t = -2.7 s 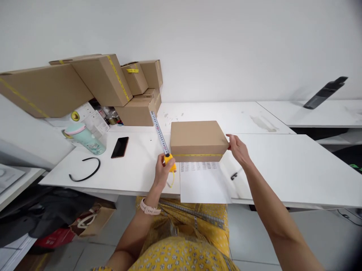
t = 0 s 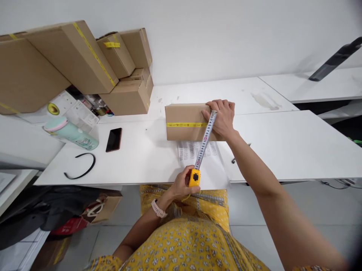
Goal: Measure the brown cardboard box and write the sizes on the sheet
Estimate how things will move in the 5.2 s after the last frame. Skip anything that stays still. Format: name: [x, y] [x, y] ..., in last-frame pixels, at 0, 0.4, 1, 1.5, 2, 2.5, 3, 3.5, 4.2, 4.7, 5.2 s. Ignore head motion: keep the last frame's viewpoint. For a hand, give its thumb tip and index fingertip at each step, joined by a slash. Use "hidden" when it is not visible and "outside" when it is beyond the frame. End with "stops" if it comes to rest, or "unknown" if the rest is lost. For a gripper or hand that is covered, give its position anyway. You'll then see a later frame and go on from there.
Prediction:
yellow tape measure: [195, 178] [195, 177] [191, 194] [159, 162] [156, 160] stops
black and clear pen: [235, 160] [235, 160] [235, 160] [241, 154] [254, 166] [227, 156] [230, 152] stops
left hand: [201, 190]/[197, 170] [201, 190]/[197, 171] [197, 210]/[190, 175] [161, 167]/[159, 153] [215, 187]/[213, 169] [219, 187]/[215, 165] [217, 183]/[214, 166] stops
right hand: [204, 111]/[205, 106] [216, 126]/[209, 123] [210, 177]/[209, 189] [238, 149]/[248, 147] [243, 163]/[243, 158] [210, 152]/[213, 153] [212, 151]/[216, 155] stops

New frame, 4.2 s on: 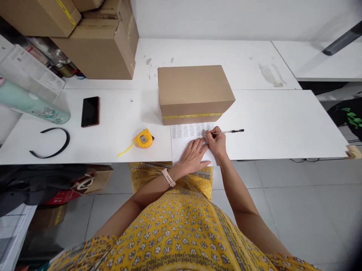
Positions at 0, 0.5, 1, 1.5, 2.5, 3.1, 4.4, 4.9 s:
black and clear pen: [226, 132] [226, 132] [226, 132] [227, 131] [225, 131] [225, 132] hidden [261, 158]

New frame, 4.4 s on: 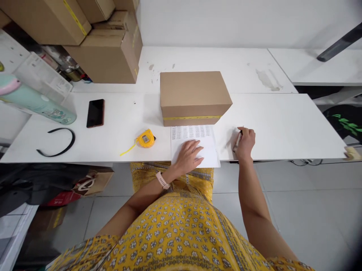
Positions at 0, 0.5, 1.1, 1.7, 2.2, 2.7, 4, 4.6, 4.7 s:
yellow tape measure: [146, 139] [148, 138] [180, 163] [142, 87] [148, 87] [148, 85] [206, 121] [208, 123] [208, 123]
left hand: [201, 157]/[202, 148] [154, 144]/[145, 132] [182, 166]/[180, 149] [140, 80]/[138, 84] [147, 80]/[146, 83] [147, 78]/[147, 83] [217, 109]/[207, 116] [219, 112]/[208, 117] [219, 112]/[208, 117]

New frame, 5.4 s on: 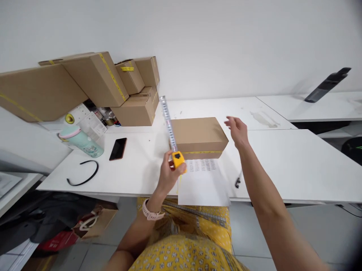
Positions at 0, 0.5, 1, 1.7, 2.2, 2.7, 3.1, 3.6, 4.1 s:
brown cardboard box with yellow tape: [198, 139] [199, 135] [199, 130] [198, 131] [198, 130] [198, 131] [198, 133] [198, 145] [195, 137]
yellow tape measure: [178, 160] [164, 137] [191, 166] [204, 175] [205, 175] [205, 176] [198, 190] [193, 198] [194, 197]
left hand: [191, 161]/[183, 153] [169, 133]/[165, 132] [197, 165]/[193, 157] [211, 177]/[205, 168] [212, 179]/[206, 167] [212, 180]/[207, 168] [205, 202]/[199, 177] [197, 212]/[195, 187] [197, 213]/[195, 187]
right hand: [223, 114]/[219, 114] [220, 118]/[222, 119] [214, 115]/[210, 116] [213, 116]/[202, 113] [212, 116]/[202, 112] [213, 115]/[203, 113] [210, 118]/[207, 113] [209, 134]/[211, 127] [217, 143]/[212, 138]

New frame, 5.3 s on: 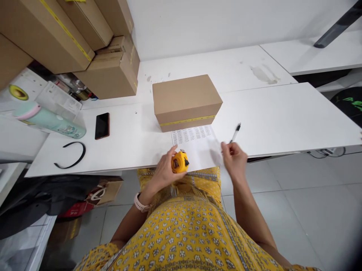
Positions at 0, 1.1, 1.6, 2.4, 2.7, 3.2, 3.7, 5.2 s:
yellow tape measure: [180, 162] [164, 144] stops
black and clear pen: [234, 136] [239, 142] [227, 135] [228, 130] stops
left hand: [183, 171]/[176, 146] [214, 159]/[212, 143] [214, 158]/[210, 143] [214, 156]/[210, 143] [214, 156]/[210, 144] [213, 157]/[210, 144] [213, 156]/[210, 143] [213, 155]/[213, 145]
right hand: [221, 143]/[222, 151] [243, 129]/[228, 136] [209, 130]/[213, 131] [210, 131]/[214, 134] [210, 132]/[214, 134] [209, 132]/[214, 135] [211, 131]/[215, 134] [212, 131]/[215, 134]

